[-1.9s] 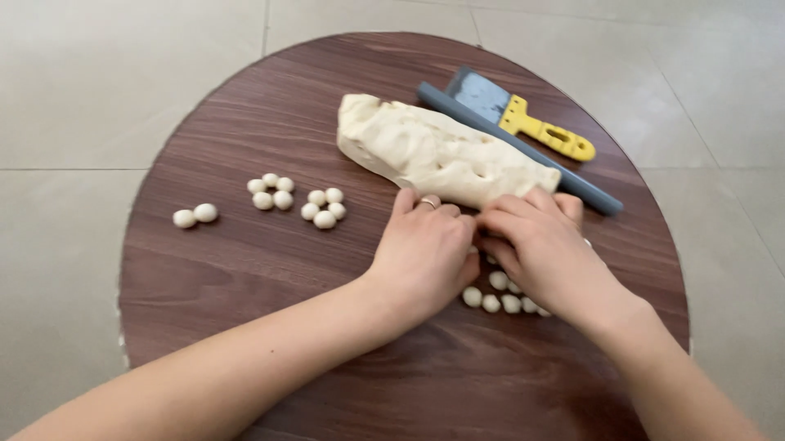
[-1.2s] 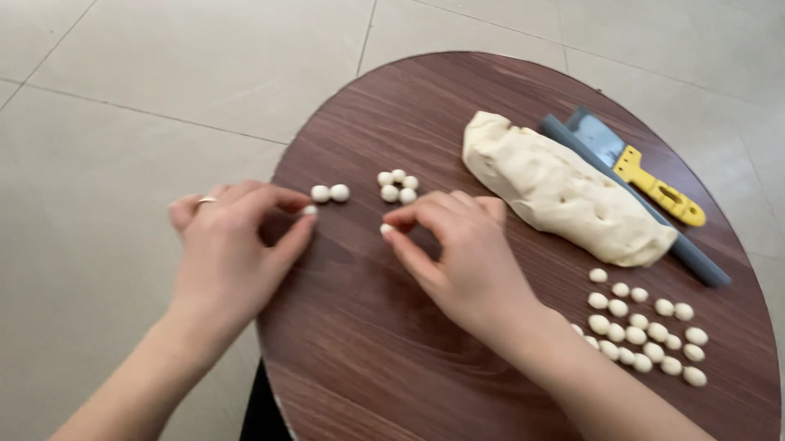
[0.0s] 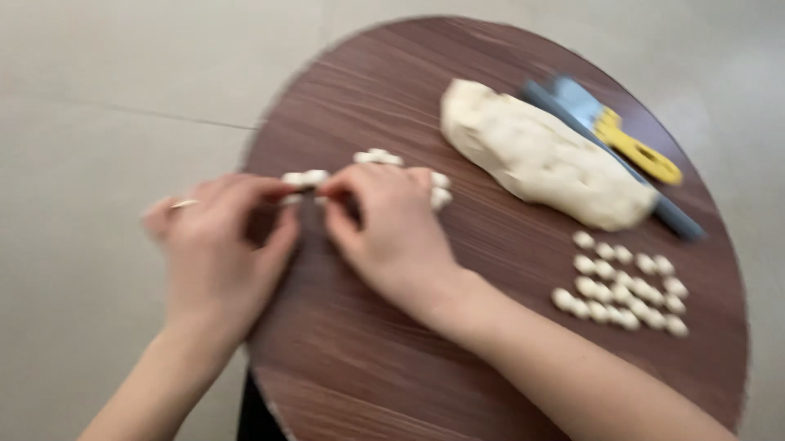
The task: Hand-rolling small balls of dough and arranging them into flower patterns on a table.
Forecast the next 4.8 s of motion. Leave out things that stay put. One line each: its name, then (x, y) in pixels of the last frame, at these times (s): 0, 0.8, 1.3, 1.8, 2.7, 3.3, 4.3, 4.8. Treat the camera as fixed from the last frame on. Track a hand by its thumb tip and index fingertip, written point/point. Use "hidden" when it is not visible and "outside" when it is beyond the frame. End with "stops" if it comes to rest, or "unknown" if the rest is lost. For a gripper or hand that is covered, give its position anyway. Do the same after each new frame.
tiny dough ball: (292, 198) hidden hidden (500, 285) stops
small dough ball: (321, 200) (558, 251) (545, 265) stops
dough ball: (562, 298) (562, 298) (557, 287) (334, 204) (302, 199) (289, 199) stops
dough ball: (586, 287) (586, 287) (580, 273) (476, 237) (327, 195) stops
dough ball: (602, 293) (602, 293) (602, 293) (602, 293) (602, 293) (602, 293) (578, 271) (375, 261)
left hand: (287, 214)/(286, 194) (547, 262)/(544, 259) (559, 296)/(553, 273) (333, 219)/(328, 202) (305, 210)/(296, 183) (321, 220)/(294, 177) (436, 293)/(452, 276) (263, 216)/(267, 167)
right hand: (331, 206)/(325, 200) (581, 249)/(561, 243) (580, 283)/(585, 272) (481, 248)/(477, 230) (328, 202)/(331, 177) (404, 244)/(405, 193) (578, 278)/(586, 275) (384, 277)/(373, 259)

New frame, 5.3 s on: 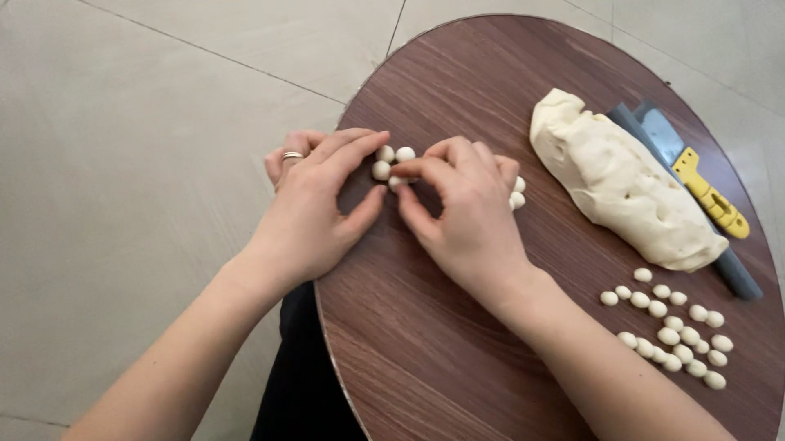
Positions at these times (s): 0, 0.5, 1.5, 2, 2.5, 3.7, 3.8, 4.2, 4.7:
small dough ball: (608, 298) (608, 298) (608, 298) (608, 298) (612, 292) (444, 203) (453, 203) stops
small dough ball: (623, 293) (623, 293) (623, 293) (623, 293) (623, 293) (595, 250) (536, 238) (466, 202) (463, 202)
left hand: (375, 196)/(384, 142) (378, 200)/(372, 135) (398, 184)/(387, 131) (614, 304)/(628, 302) (618, 310)/(630, 284) (453, 216)/(454, 205) (461, 214)/(462, 202) (456, 203)/(457, 194) (455, 199)/(465, 193)
right hand: (400, 188)/(397, 172) (414, 201)/(426, 132) (482, 228)/(482, 186) (745, 289)/(739, 277) (728, 306)/(727, 296) (603, 263)/(596, 244) (545, 249)/(539, 233) (480, 213)/(474, 200) (477, 212)/(468, 198)

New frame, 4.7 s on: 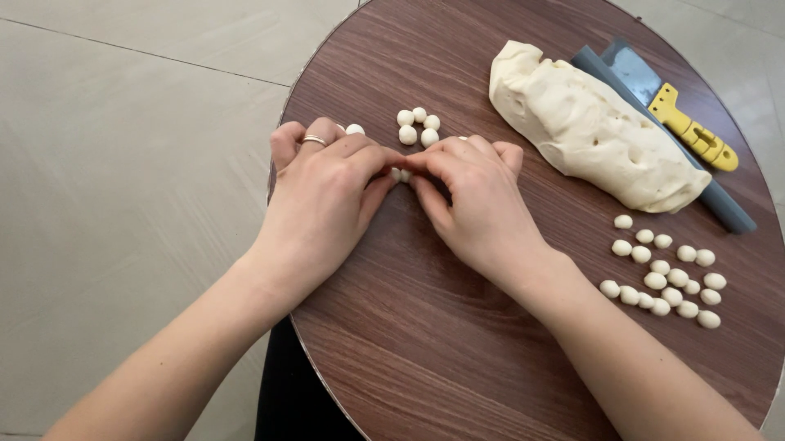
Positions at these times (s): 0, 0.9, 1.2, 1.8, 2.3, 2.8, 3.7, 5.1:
small dough ball: (623, 222) (623, 222) (623, 222) (533, 206) (435, 190) (389, 186) (395, 187) (381, 180)
small dough ball: (644, 236) (644, 236) (644, 236) (644, 236) (644, 236) (633, 209) (407, 186) (400, 182)
left hand: (387, 173)/(396, 164) (588, 293)/(600, 287) (619, 262)/(624, 254) (625, 227)/(626, 224) (434, 207)/(446, 177) (385, 199)/(397, 151) (387, 201)/(398, 137) (386, 199)/(392, 141)
right hand: (415, 183)/(405, 169) (670, 288)/(678, 271) (670, 301)/(677, 282) (699, 305)/(703, 295) (667, 253)/(672, 229) (630, 212)/(635, 208) (407, 199)/(416, 192) (777, 268)/(774, 257)

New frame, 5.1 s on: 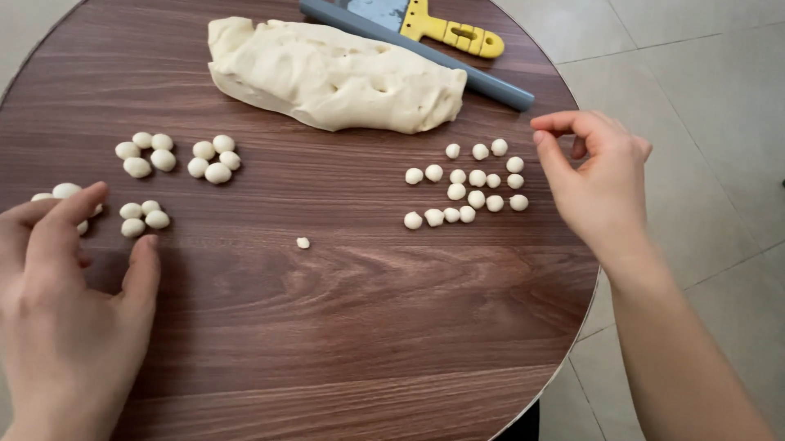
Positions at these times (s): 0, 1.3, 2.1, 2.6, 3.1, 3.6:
small dough ball: (133, 227) (133, 227) (133, 227) (123, 236) (115, 250) (115, 250)
small dough ball: (157, 219) (157, 219) (157, 219) (150, 227) (144, 238) (144, 238)
small dough ball: (493, 180) (130, 249) (119, 251) (116, 247) (123, 248) hidden
left hand: (138, 251)/(91, 193) (102, 260)/(88, 230) (92, 273)/(67, 215) (119, 254)/(83, 218) (130, 251)/(88, 211) (121, 242)/(80, 218)
right hand: (542, 138)/(536, 130) (156, 255)/(144, 242) (149, 261)/(98, 201) (144, 233)/(112, 217) (137, 240)/(114, 205) (173, 242)/(145, 194)

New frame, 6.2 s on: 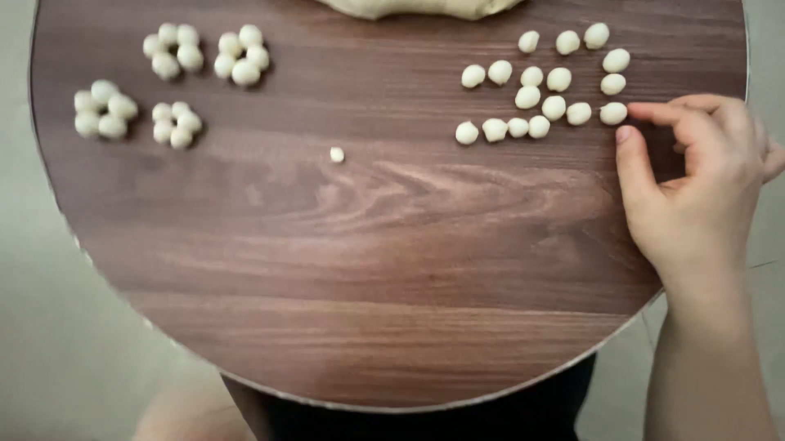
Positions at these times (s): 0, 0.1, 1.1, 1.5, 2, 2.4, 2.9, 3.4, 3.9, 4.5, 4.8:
dough ball: (473, 76) (473, 76) (473, 76) (473, 76) (385, 56) (121, 166) (97, 176) (106, 171) (108, 174) (111, 163) (111, 163)
dough ball: (499, 72) (499, 72) (499, 72) (499, 72) (481, 53) (192, 145) (111, 163) (120, 160) (130, 149) stops
right hand: (627, 132)/(635, 111) (629, 129)/(637, 110) (642, 118)/(646, 98) (540, 70)/(538, 38) (474, 73)/(476, 52) (180, 163)/(178, 145) (88, 175)/(76, 159) (99, 179)/(76, 154) (112, 177)/(78, 137) (588, 53)/(587, 32) (589, 80)/(586, 58)

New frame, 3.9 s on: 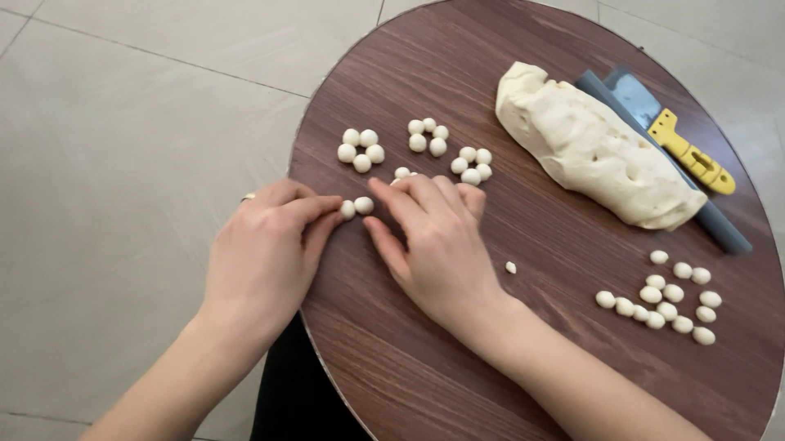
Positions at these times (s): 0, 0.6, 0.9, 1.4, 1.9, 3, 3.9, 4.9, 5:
dough ball: (650, 294) (650, 294) (650, 294) (657, 285) hidden (351, 220) stops
dough ball: (666, 311) (666, 311) (666, 311) (671, 301) (601, 278) (381, 212) stops
dough ball: (655, 282) (655, 282) (655, 282) (655, 282) (655, 282) (655, 282) (655, 282) outside outside
left hand: (330, 219)/(333, 210) (586, 325)/(594, 312) (666, 294)/(662, 286) (668, 299)/(671, 290) (423, 249)/(418, 232) (348, 232)/(340, 216) (438, 304)/(452, 278) (503, 298)/(519, 283) (503, 299)/(519, 283)
right hand: (374, 221)/(374, 186) (729, 295)/(732, 282) (717, 310)/(718, 294) (696, 322)/(704, 302) (619, 307)/(627, 282) (374, 227)/(385, 208) (691, 250)/(690, 241) outside outside

